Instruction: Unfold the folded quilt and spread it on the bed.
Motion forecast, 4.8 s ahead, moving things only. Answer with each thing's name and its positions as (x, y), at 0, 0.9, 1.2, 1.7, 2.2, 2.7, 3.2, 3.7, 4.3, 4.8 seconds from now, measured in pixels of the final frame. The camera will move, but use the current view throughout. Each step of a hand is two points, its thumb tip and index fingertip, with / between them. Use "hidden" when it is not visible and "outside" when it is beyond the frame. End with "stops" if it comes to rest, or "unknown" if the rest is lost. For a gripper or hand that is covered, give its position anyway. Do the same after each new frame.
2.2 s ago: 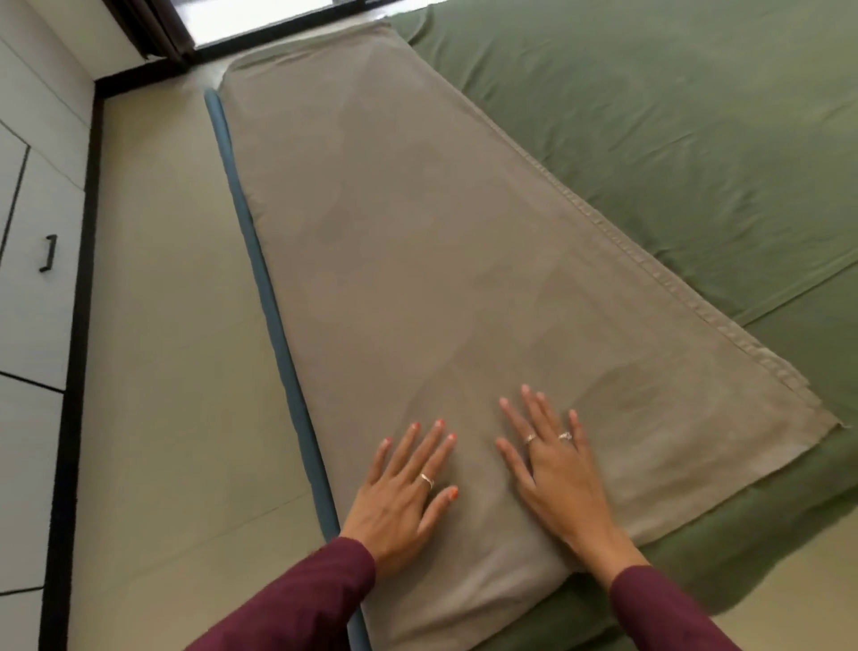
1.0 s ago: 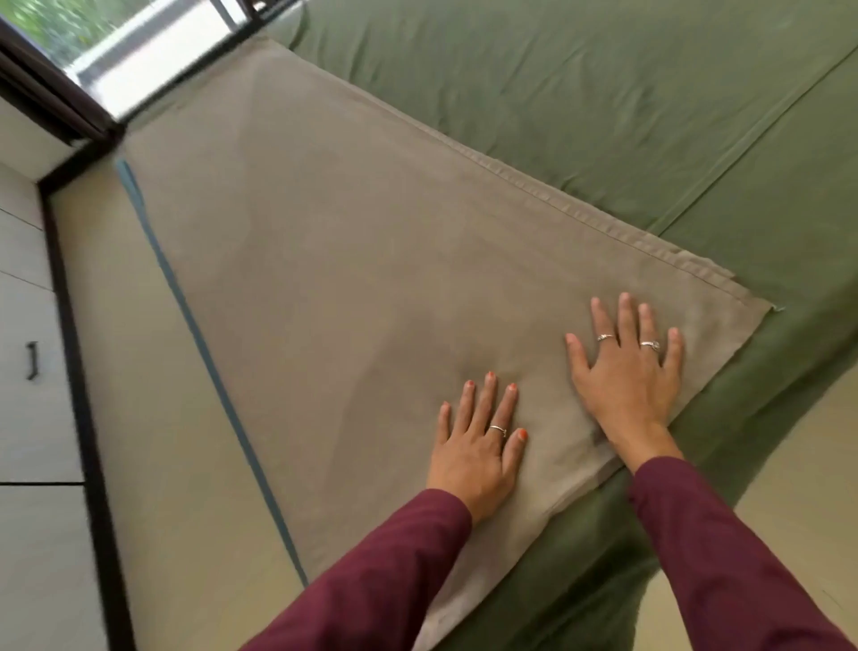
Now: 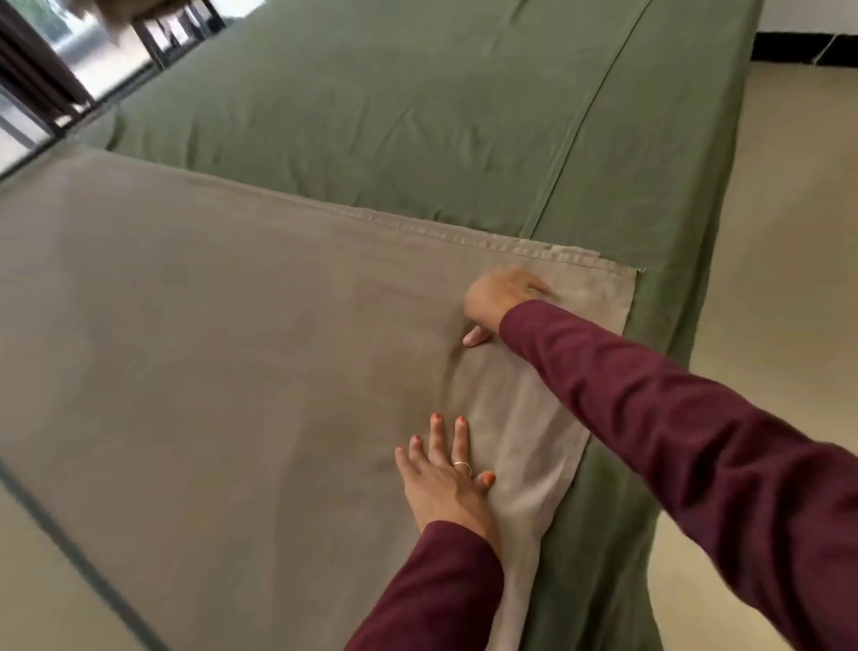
beige folded quilt: (201, 329) (157, 352) (154, 349) (181, 322) stops
left hand: (478, 469)/(464, 410) (494, 640)/(482, 582) outside/(441, 639) (127, 581)/(138, 518) (135, 604)/(131, 539) (19, 523)/(5, 483) (44, 437)/(30, 411) (20, 419)/outside outside outside
right hand: (458, 339)/(498, 318) (333, 486)/(329, 444) (401, 478)/(426, 415) (185, 547)/(205, 486) outside/(287, 602) (72, 549)/(94, 499) (134, 361)/(158, 325) (87, 377)/(105, 347) (34, 376)/(73, 359) outside

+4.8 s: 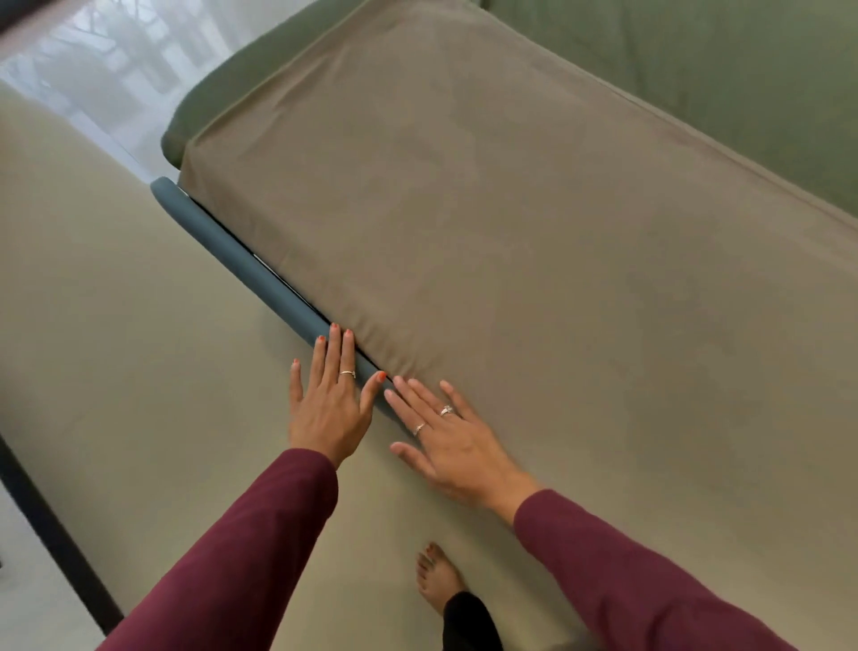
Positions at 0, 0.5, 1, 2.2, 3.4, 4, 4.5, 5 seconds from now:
beige folded quilt: (684, 349) (684, 349) (684, 349) (506, 250) (495, 257) (497, 239) (479, 227) (448, 243)
left hand: (375, 371)/(342, 328) (331, 322)/(314, 287) (237, 190)/(220, 158) (287, 63)/(282, 75) (335, 22)/(319, 44) (322, 55)/(327, 28) (306, 101)/(319, 77) (286, 113)/(298, 88)
right hand: (395, 441)/(394, 388) (359, 346)/(356, 302) (291, 215)/(314, 179) (328, 117)/(367, 103) (396, 68)/(436, 67) (410, 40)/(454, 35) (383, 9)/outside outside

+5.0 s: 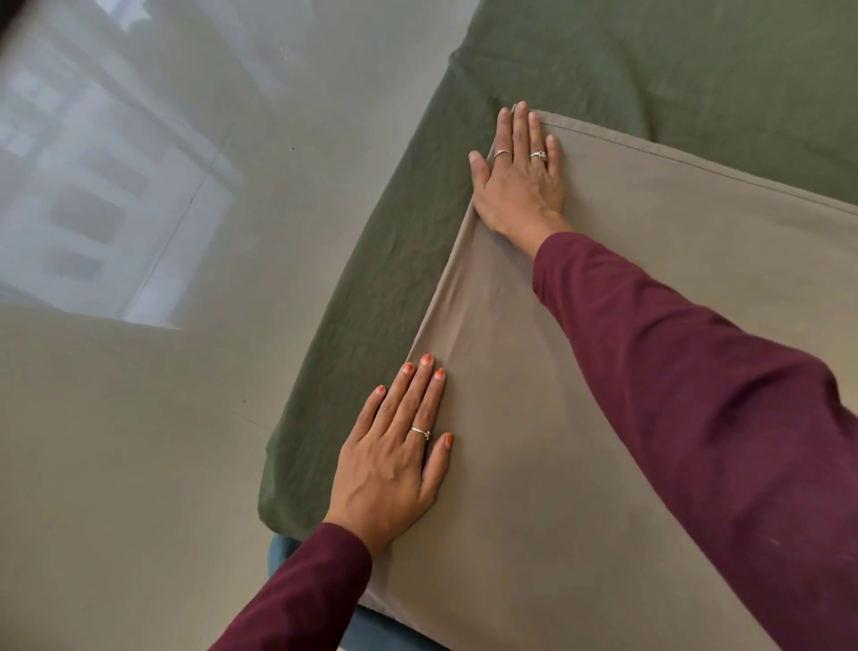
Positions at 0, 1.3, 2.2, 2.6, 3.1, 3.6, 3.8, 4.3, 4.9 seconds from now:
beige folded quilt: (630, 430) hidden hidden hidden hidden hidden hidden outside outside

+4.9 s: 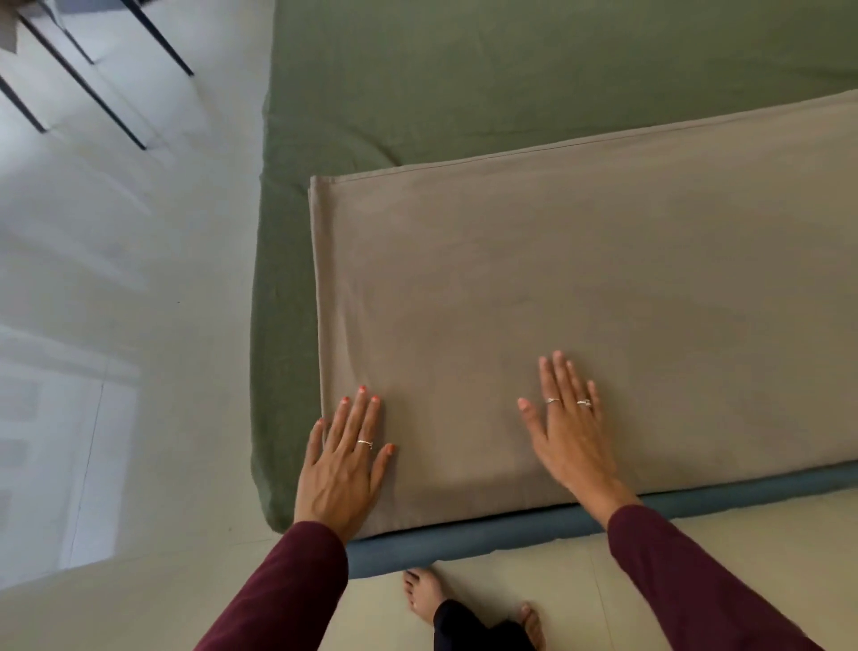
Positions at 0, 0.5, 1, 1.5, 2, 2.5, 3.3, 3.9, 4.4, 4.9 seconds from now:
left hand: (387, 441)/(371, 402) (460, 443)/(438, 388) (563, 405)/(545, 348) (566, 401)/(566, 318) (573, 402)/(567, 315) (808, 365)/(795, 289) outside/(840, 320) outside outside outside
right hand: (526, 400)/(549, 360) (579, 458)/(577, 401) (623, 422)/(645, 385) (788, 461)/(828, 438) (666, 372)/(659, 352) outside outside outside outside outside

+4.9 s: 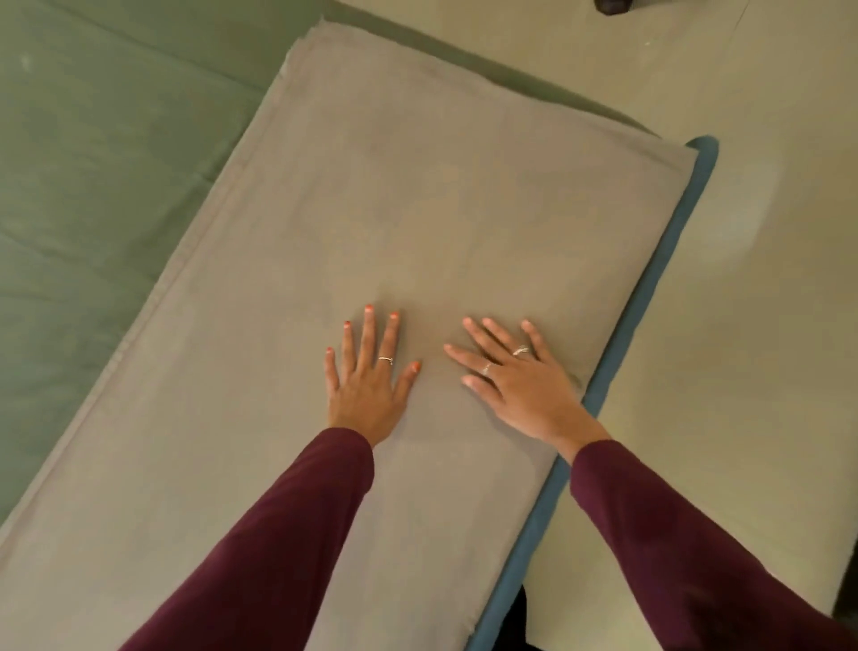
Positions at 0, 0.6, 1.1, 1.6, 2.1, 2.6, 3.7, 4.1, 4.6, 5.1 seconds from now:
beige folded quilt: (322, 416) (322, 416) (322, 416) (322, 416) (347, 339) (345, 300) (177, 491) stops
left hand: (414, 364)/(390, 315) (409, 322)/(377, 284) (408, 319)/(376, 281) (417, 273)/(374, 253) (522, 166)/(468, 141) (539, 120)/(515, 88) (522, 255)/(496, 216) (357, 504)/(332, 460) unknown
right hand: (470, 376)/(456, 344) (488, 259)/(487, 226) (487, 231)/(497, 193) (503, 167)/(492, 137) (513, 100)/(515, 84) (565, 133)/(563, 106) (536, 252)/(525, 222) (459, 342)/(464, 282) outside unknown

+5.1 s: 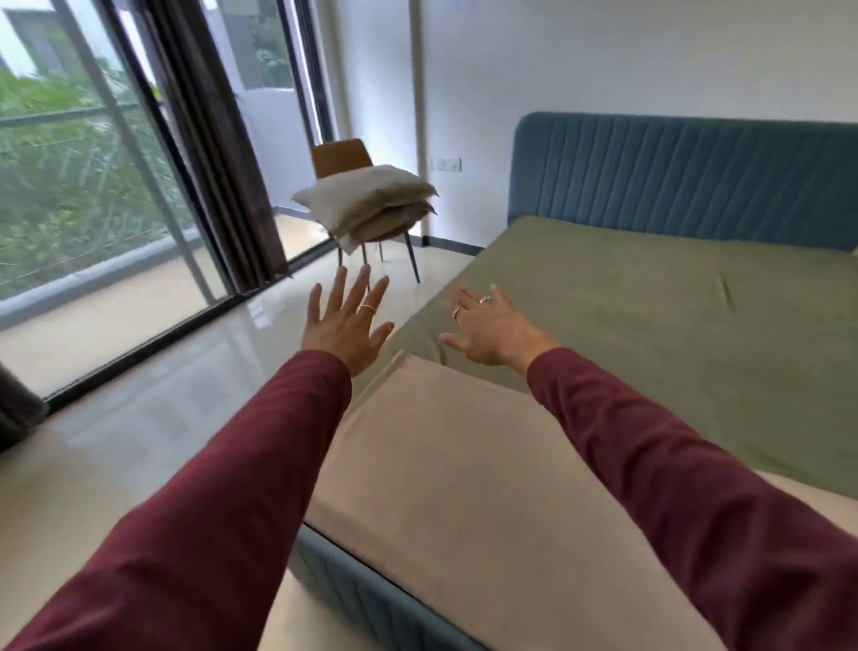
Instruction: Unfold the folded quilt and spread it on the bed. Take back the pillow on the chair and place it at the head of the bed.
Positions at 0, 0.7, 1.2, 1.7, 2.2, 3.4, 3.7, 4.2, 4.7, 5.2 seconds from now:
left hand: (390, 318)/(383, 272) (161, 230)/(150, 186) (183, 207)/(178, 174) (154, 188)/(156, 161) (197, 166)/(199, 144) (302, 143)/(306, 130) (320, 150)/(324, 145) (346, 153)/(351, 147) (352, 172)/(354, 170) (356, 177)/(348, 186)
right hand: (441, 332)/(442, 296) (237, 250)/(234, 219) (235, 208)/(238, 186) (184, 189)/(193, 170) (245, 166)/(263, 158) (327, 142)/(341, 141) (347, 141)/(361, 143) (368, 155)/(381, 160) (373, 182)/(385, 188) (382, 188)/(394, 195)

